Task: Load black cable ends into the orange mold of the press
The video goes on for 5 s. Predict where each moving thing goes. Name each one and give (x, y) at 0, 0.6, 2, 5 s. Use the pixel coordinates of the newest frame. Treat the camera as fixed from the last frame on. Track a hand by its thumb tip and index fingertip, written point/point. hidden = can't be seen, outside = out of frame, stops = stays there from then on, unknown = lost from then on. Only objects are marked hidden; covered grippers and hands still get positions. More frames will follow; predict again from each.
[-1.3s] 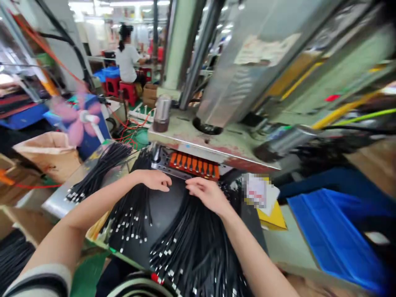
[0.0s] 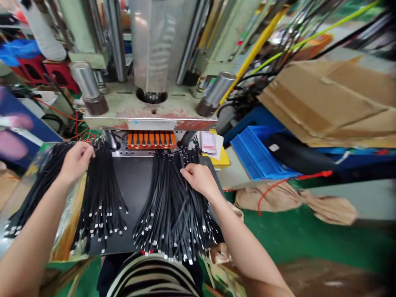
pair of flat black cables: hidden (153, 143) (119, 180) (119, 180)
left hand: (91, 148)/(91, 153) (143, 134)/(140, 140) (86, 150)/(78, 151) (157, 119)/(153, 124)
right hand: (181, 168)/(184, 175) (158, 147)/(155, 153) (152, 188)/(152, 188) (152, 122)/(152, 126)

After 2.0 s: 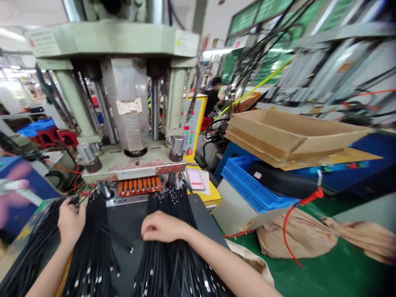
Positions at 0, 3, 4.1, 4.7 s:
bunch of molded black cables: (140, 185) (143, 185) (91, 226) (59, 253)
pair of flat black cables: (106, 229) (106, 229) (106, 229) (114, 236)
left hand: (87, 201)/(81, 202) (148, 167)/(146, 171) (89, 233)/(91, 228) (69, 243)/(57, 237)
right hand: (146, 236)/(147, 236) (144, 169)/(145, 173) (217, 230)/(215, 228) (121, 240)/(122, 242)

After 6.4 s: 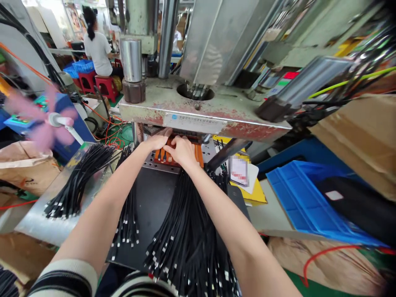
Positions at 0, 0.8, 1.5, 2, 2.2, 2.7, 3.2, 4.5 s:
pair of flat black cables: hidden hidden (198, 164) (188, 148) (181, 141) (176, 145) (173, 150) hidden
left hand: (170, 133)/(171, 133) (126, 155)/(125, 157) (202, 169)/(199, 168) (206, 138)/(197, 135) (178, 152)/(179, 145) (174, 166)/(178, 154) unknown
right hand: (167, 149)/(172, 148) (196, 192)/(197, 195) (196, 166)/(201, 162) (173, 159)/(171, 162) (176, 142)/(174, 146) (178, 141)/(175, 140) (185, 150)/(186, 150) (185, 180)/(184, 182)

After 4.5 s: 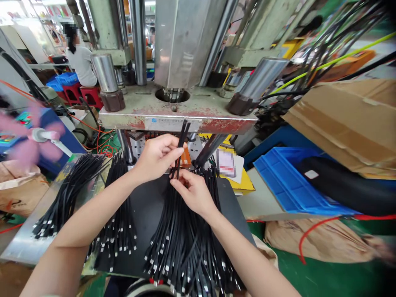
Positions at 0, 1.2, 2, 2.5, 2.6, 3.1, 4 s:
pair of flat black cables: (179, 153) (176, 150) (172, 148) stops
pair of flat black cables: hidden hidden hidden (152, 172) (158, 172) (185, 166) (187, 141)
left hand: (187, 150)/(181, 154) (176, 139)/(175, 137) (116, 164)/(115, 165) (157, 174)/(152, 176) (166, 171)/(156, 179) (200, 170)/(196, 171) (182, 161)/(186, 161)
right hand: (172, 179)/(172, 181) (173, 151)/(178, 145) (187, 188)/(193, 190) (187, 199)/(191, 203) (192, 194)/(194, 201) (189, 178)/(188, 186) (182, 147)/(181, 150)

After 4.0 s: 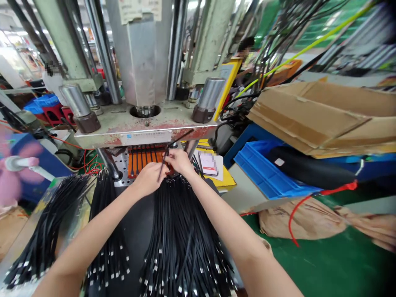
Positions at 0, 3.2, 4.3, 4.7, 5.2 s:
pair of flat black cables: hidden hidden (161, 176) (98, 156) (98, 177)
left hand: (165, 170)/(168, 169) (46, 227)/(50, 216) (96, 179)/(95, 182) (126, 179)/(135, 172) (118, 167)/(112, 175)
right hand: (164, 156)/(164, 159) (250, 209)/(247, 206) (173, 179)/(176, 175) (136, 189)/(134, 191) (130, 217)/(137, 228)

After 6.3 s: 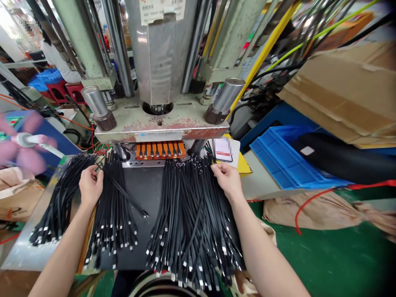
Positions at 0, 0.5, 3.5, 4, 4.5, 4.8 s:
pair of flat black cables: (124, 193) (124, 193) (124, 193) (124, 193) (124, 193) (122, 209)
bunch of molded black cables: hidden hidden (167, 156) (195, 180) (116, 195) (77, 202)
left hand: (102, 172)/(97, 167) (149, 170)/(151, 165) (165, 149)/(164, 150) (203, 193)/(198, 195) unknown
right hand: (212, 167)/(211, 170) (211, 169)/(210, 171) (176, 150)/(172, 145) (216, 175)/(206, 171) (230, 205)/(226, 202) (143, 206)/(143, 204)

